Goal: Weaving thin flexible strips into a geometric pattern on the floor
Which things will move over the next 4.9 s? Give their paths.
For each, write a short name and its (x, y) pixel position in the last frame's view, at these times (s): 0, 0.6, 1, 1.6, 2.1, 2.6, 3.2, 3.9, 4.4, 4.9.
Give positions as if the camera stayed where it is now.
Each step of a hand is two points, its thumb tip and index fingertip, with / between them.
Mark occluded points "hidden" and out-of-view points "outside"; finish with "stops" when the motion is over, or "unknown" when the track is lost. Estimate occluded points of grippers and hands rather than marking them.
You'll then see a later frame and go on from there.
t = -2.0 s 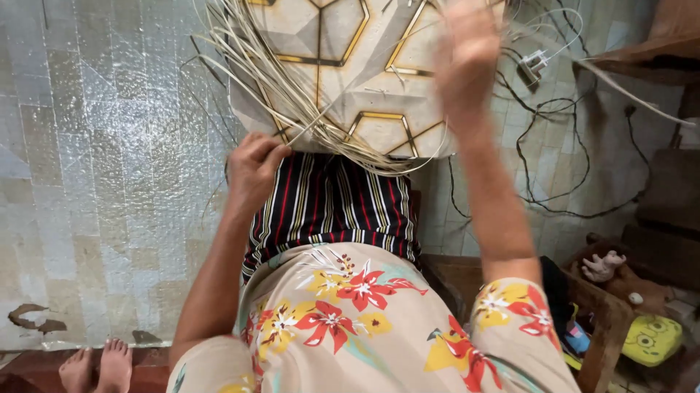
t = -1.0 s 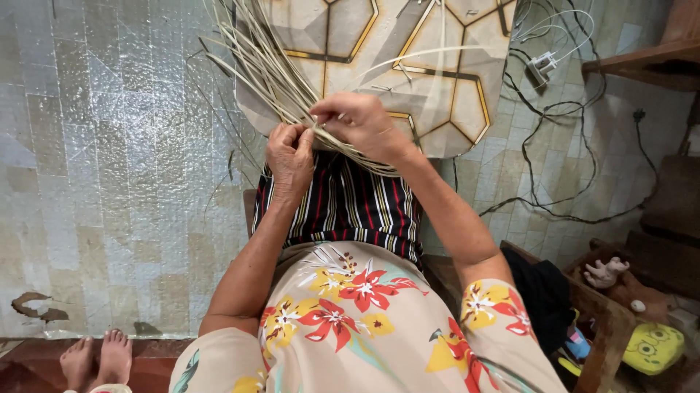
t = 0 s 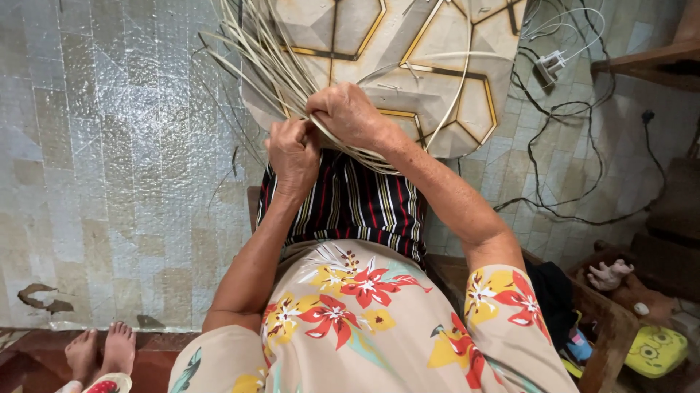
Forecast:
partly woven bundle of pale strips: (301, 107) (303, 108) (311, 103) (323, 109) (321, 116) (323, 106) (324, 101) stops
thin pale weaving strip: (388, 68) (394, 70) (397, 69) (400, 72) (407, 73) (408, 70) (414, 65) (417, 69) (427, 100) (434, 152)
left hand: (315, 131)/(317, 131) (323, 128)/(317, 136) (329, 126)/(320, 131) (330, 123)/(326, 126) (167, 46)/(159, 51) (331, 121)/(327, 120) (334, 117)/(329, 119) (336, 121)/(332, 121) (340, 123)/(333, 122) (334, 108)/(330, 122)
right hand: (315, 116)/(309, 119) (312, 118)/(313, 122) (312, 147)/(320, 139) (360, 145)/(364, 140) (344, 145)/(337, 138) (348, 137)/(340, 131) (341, 115)/(349, 115) (340, 124)/(348, 122) (347, 122)/(352, 123) (351, 130)/(353, 139)

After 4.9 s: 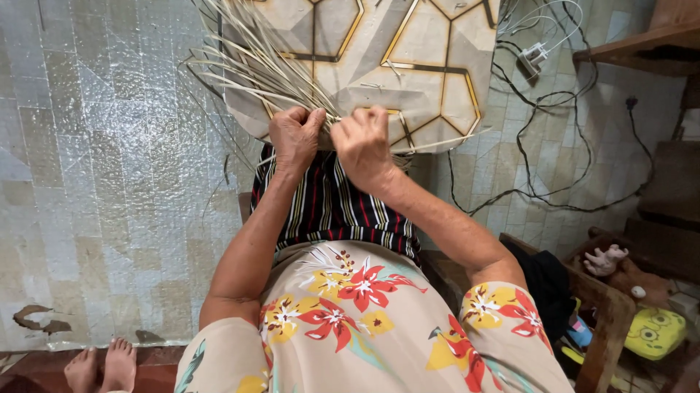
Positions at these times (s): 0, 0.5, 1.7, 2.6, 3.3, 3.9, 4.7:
left hand: (320, 109)/(317, 124) (342, 119)/(331, 129) (339, 123)/(329, 119) (340, 123)/(329, 120) (330, 115)/(322, 116) (319, 113)/(301, 123) (319, 119)/(315, 121)
right hand: (337, 129)/(340, 138) (334, 143)/(335, 146) (342, 132)/(339, 134) (215, 254)/(213, 252) (324, 126)/(330, 121) (321, 125)/(328, 123) (320, 123)/(330, 129)

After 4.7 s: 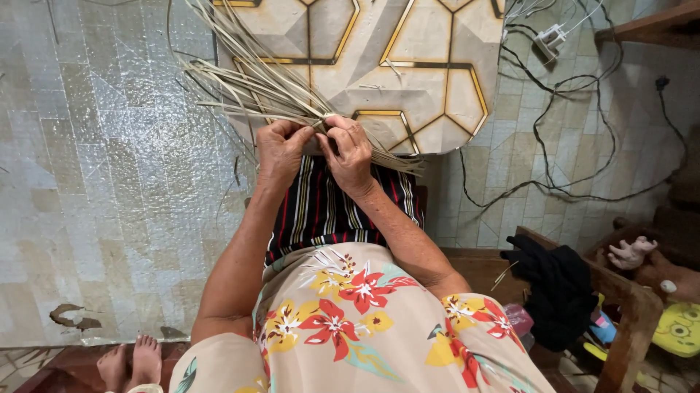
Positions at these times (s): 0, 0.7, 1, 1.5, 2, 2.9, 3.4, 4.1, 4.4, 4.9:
left hand: (316, 126)/(312, 127) (325, 126)/(322, 119) (328, 126)/(326, 122) (316, 123)/(310, 122) (312, 127)/(312, 122) (313, 128)/(312, 125) (313, 129)/(318, 128) stops
right hand: (315, 131)/(326, 136) (318, 131)/(327, 131) (317, 131)/(327, 129) (317, 131)/(326, 130) (315, 132)/(321, 126) (323, 130)/(316, 122) (310, 136)/(308, 135) (337, 127)/(342, 118) (329, 136)/(333, 126) (333, 141)/(336, 141)

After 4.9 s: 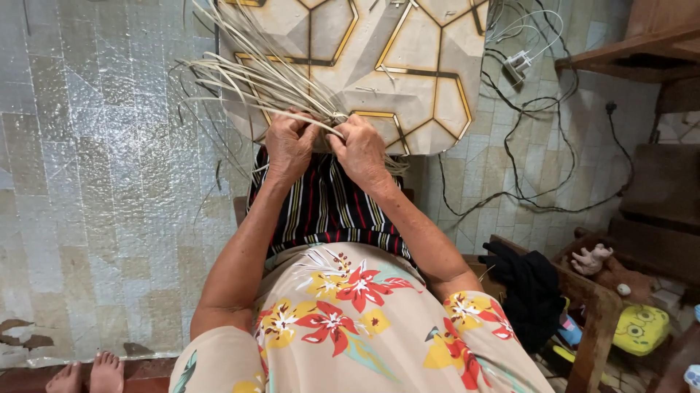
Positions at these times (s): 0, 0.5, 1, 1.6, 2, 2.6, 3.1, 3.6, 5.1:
partly woven bundle of pale strips: (317, 110) (315, 106) (312, 109) (306, 100) (315, 109) stops
right hand: (331, 137)/(334, 137) (329, 130)/(322, 127) (330, 108)/(325, 86) (319, 120)/(316, 114) (321, 150)/(322, 146) (332, 137)/(337, 125) (334, 137)/(342, 141) (329, 142)/(333, 141) (323, 143)/(333, 136)

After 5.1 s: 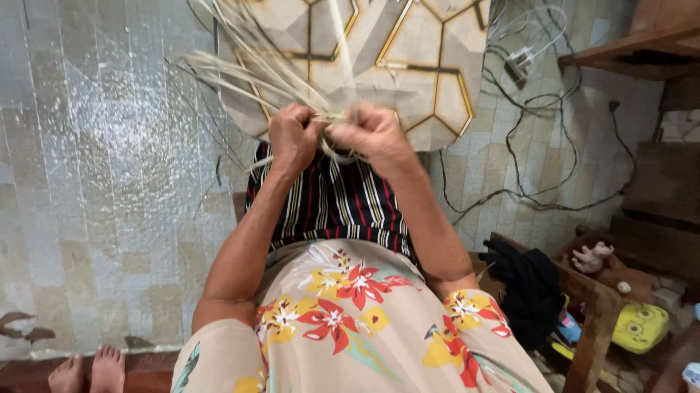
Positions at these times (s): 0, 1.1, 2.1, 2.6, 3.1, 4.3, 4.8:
partly woven bundle of pale strips: (316, 107) (317, 110) (314, 106) (310, 112) (313, 115) (309, 106) (305, 119)
left hand: (326, 121)/(318, 125) (324, 128)/(318, 122) (326, 121)/(320, 124) (328, 125)/(320, 128) (312, 112)/(306, 115) outside (300, 72)/(302, 82)
right hand: (322, 140)/(332, 133) (329, 137)/(331, 139) (332, 126)/(347, 123) (323, 151)/(322, 143) (495, 114)/(584, 91) (333, 135)/(329, 128) (331, 158)/(323, 153)

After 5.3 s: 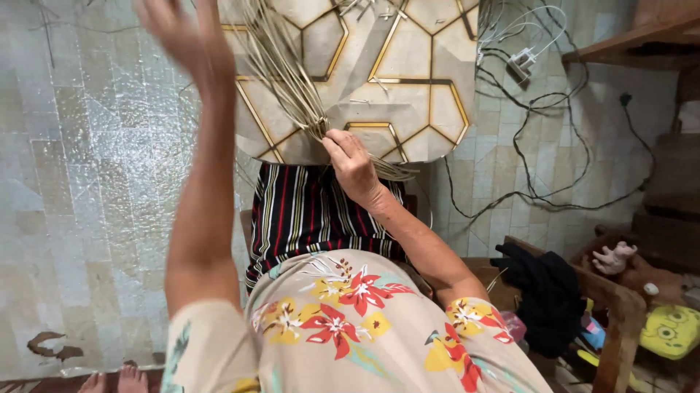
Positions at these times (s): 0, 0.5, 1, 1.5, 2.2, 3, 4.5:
partly woven bundle of pale strips: (308, 118) (304, 114) (305, 112) (299, 109) (306, 137) stops
thin pale weaving strip: hidden hidden hidden outside (382, 56) (317, 176) (267, 141)
left hand: (238, 56)/(236, 72) (321, 124)/(303, 129) (296, 119)/(294, 131) (303, 120)/(298, 131) (288, 190)/(321, 175) (202, 78)/(200, 90) (348, 193)/(349, 187)
right hand: (328, 144)/(324, 140) (320, 143)/(317, 141) outside outside (289, 181)/(290, 183) (423, 240)/(417, 232) (352, 194)/(351, 194)

